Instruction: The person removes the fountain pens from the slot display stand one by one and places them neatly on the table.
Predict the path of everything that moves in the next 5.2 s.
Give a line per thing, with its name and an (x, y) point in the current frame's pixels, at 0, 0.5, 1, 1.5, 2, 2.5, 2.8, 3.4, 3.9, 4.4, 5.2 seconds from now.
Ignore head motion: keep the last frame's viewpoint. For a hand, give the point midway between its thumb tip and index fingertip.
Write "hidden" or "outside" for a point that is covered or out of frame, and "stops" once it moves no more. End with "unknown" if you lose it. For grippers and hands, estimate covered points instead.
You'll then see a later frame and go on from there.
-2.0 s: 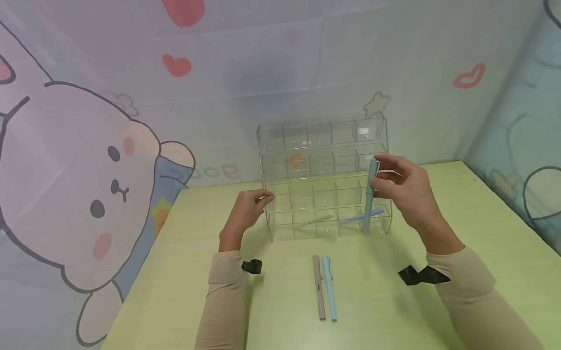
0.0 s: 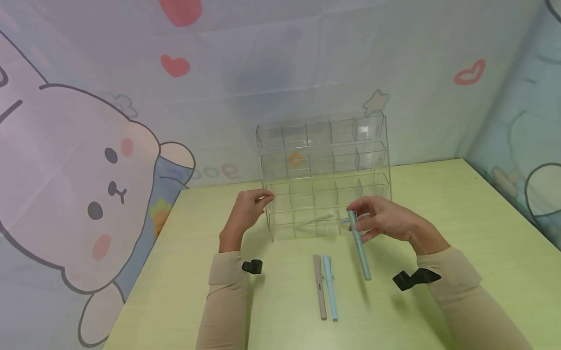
teal green fountain pen: (359, 245) (357, 254) (351, 264) (344, 272) (340, 283) (342, 287) stops
right hand: (344, 216) (340, 225) (336, 233) (331, 240) (328, 252) (330, 256) (331, 258) (331, 258) (333, 248) (343, 228) (371, 202)

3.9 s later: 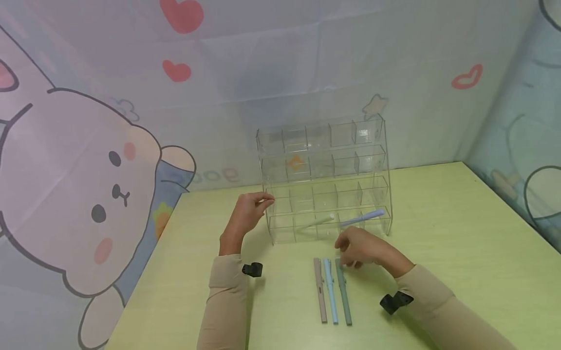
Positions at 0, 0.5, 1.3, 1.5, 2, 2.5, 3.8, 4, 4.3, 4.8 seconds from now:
lavender fountain pen: (363, 218) (363, 218) (363, 218) (363, 218) (363, 218) (367, 218) (368, 217) (370, 210) (373, 202) (376, 198)
right hand: (333, 250) (343, 230) (371, 204) (370, 200) (369, 202) (362, 211) (360, 212) (360, 206) (362, 198) (367, 187)

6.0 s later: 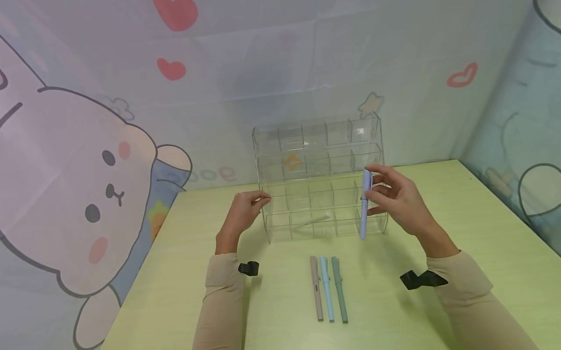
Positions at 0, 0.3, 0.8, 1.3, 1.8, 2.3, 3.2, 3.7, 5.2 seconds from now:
lavender fountain pen: (365, 204) (363, 213) (361, 230) (357, 247) (355, 261) (352, 271) (352, 283) (352, 287) (353, 287)
right hand: (358, 181) (354, 189) (352, 205) (346, 221) (342, 234) (338, 244) (340, 256) (339, 260) (344, 237)

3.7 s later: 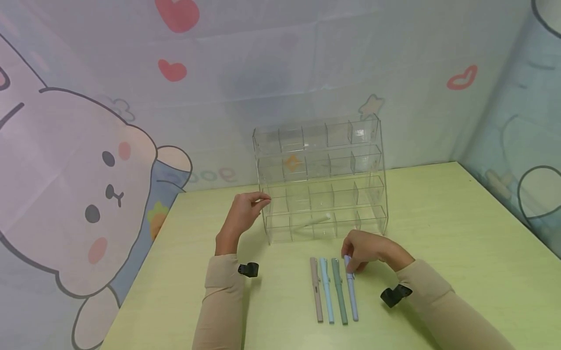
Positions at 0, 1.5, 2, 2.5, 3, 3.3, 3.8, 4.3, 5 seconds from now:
right hand: (339, 261) (344, 238) (345, 219) (335, 212) (326, 210) (319, 212) (312, 214) stops

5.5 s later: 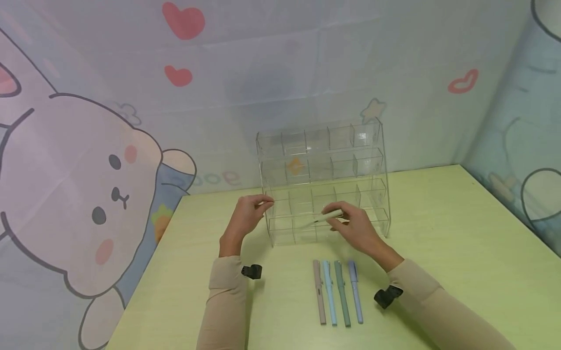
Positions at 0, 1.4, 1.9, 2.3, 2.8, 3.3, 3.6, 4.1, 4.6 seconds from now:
pale cream fountain pen: (322, 219) (348, 203) (362, 197) (366, 203) (376, 231) (372, 240) (370, 252) (369, 267) (369, 279)
right hand: (320, 213) (349, 189) (359, 178) (362, 182) (359, 204) (357, 215) (354, 226) (353, 239) (353, 250)

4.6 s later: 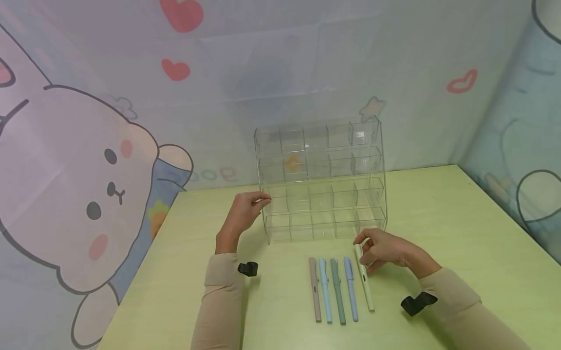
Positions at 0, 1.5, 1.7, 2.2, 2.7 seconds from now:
pale cream fountain pen: (365, 277) (361, 293) stops
right hand: (350, 248) (351, 261) stops

